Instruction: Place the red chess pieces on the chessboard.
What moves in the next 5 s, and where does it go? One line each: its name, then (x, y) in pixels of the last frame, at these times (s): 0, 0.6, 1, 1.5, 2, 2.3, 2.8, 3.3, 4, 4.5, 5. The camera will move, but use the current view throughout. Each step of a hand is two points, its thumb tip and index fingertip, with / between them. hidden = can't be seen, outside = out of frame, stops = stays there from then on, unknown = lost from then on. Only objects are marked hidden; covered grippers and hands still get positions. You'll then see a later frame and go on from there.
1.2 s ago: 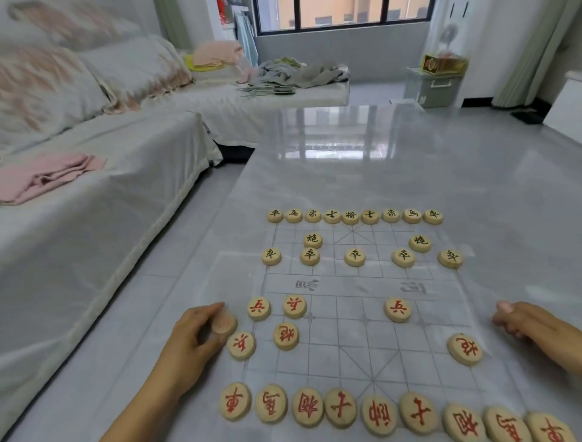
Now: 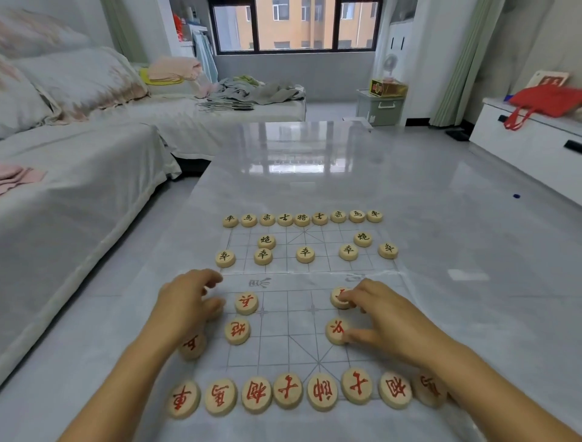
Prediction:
round wooden red soldier piece: (338, 331) (392, 296) (393, 293) (399, 298) (419, 301) (419, 301) (419, 302) (419, 303) (419, 303) (415, 305) (415, 305)
round wooden red soldier piece: (342, 297) (342, 296) (343, 299) (359, 301) (362, 303) (363, 303) stops
round wooden red soldier piece: (212, 308) (212, 308) (212, 308) (212, 308) (212, 308) (212, 308) (212, 308) (212, 308) (212, 308) (211, 306) (226, 284)
round wooden red soldier piece: (246, 303) (246, 303) (246, 303) (246, 303) (246, 303) (246, 303) (246, 303) (246, 303) (246, 303) (246, 303) (322, 250)
left hand: (225, 294)/(225, 272) (349, 306)/(344, 276) (348, 307)/(348, 279) (363, 308)/(367, 284) (364, 309)/(365, 283) (369, 311)/(366, 285) (373, 316)/(365, 277) (371, 314)/(361, 287) (354, 301)/(347, 266) (218, 316)/(216, 291) (235, 290)/(231, 271)
right hand: (334, 324)/(328, 286) (380, 300)/(387, 283) (392, 297)/(384, 278) (398, 301)/(393, 283) (421, 308)/(418, 292) (420, 310)/(416, 286) (420, 311)/(414, 290) (418, 312)/(416, 292) (429, 319)/(416, 289) (286, 302)/(277, 282) (315, 258)/(313, 240)

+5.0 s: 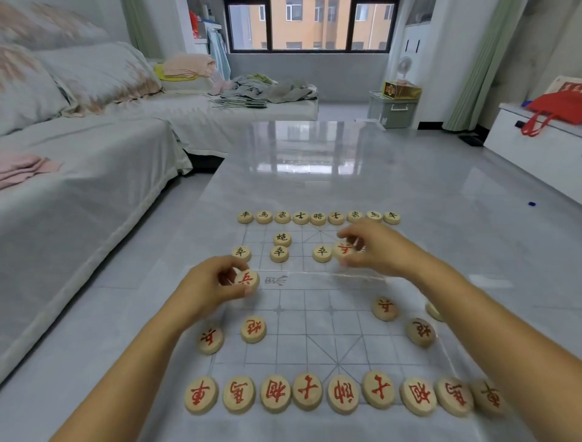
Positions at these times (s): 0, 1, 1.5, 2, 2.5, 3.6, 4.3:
round wooden red soldier piece: (246, 280) (275, 297) (282, 309) stops
round wooden red soldier piece: (344, 249) (335, 310) stops
round wooden red soldier piece: (210, 339) (210, 339) (210, 339) (210, 339) (210, 339) (227, 306) (227, 305)
left hand: (254, 285)/(250, 267) (285, 289)/(265, 280) (283, 313)/(289, 289) (283, 313)/(287, 289) (195, 323)/(200, 306) (232, 315)/(227, 293) (232, 316)/(230, 294)
right hand: (336, 257)/(334, 238) (326, 316)/(324, 290) (325, 316)/(325, 291) (325, 315)/(322, 290) (325, 317)/(323, 287) (472, 310)/(466, 307) (484, 310)/(473, 302)

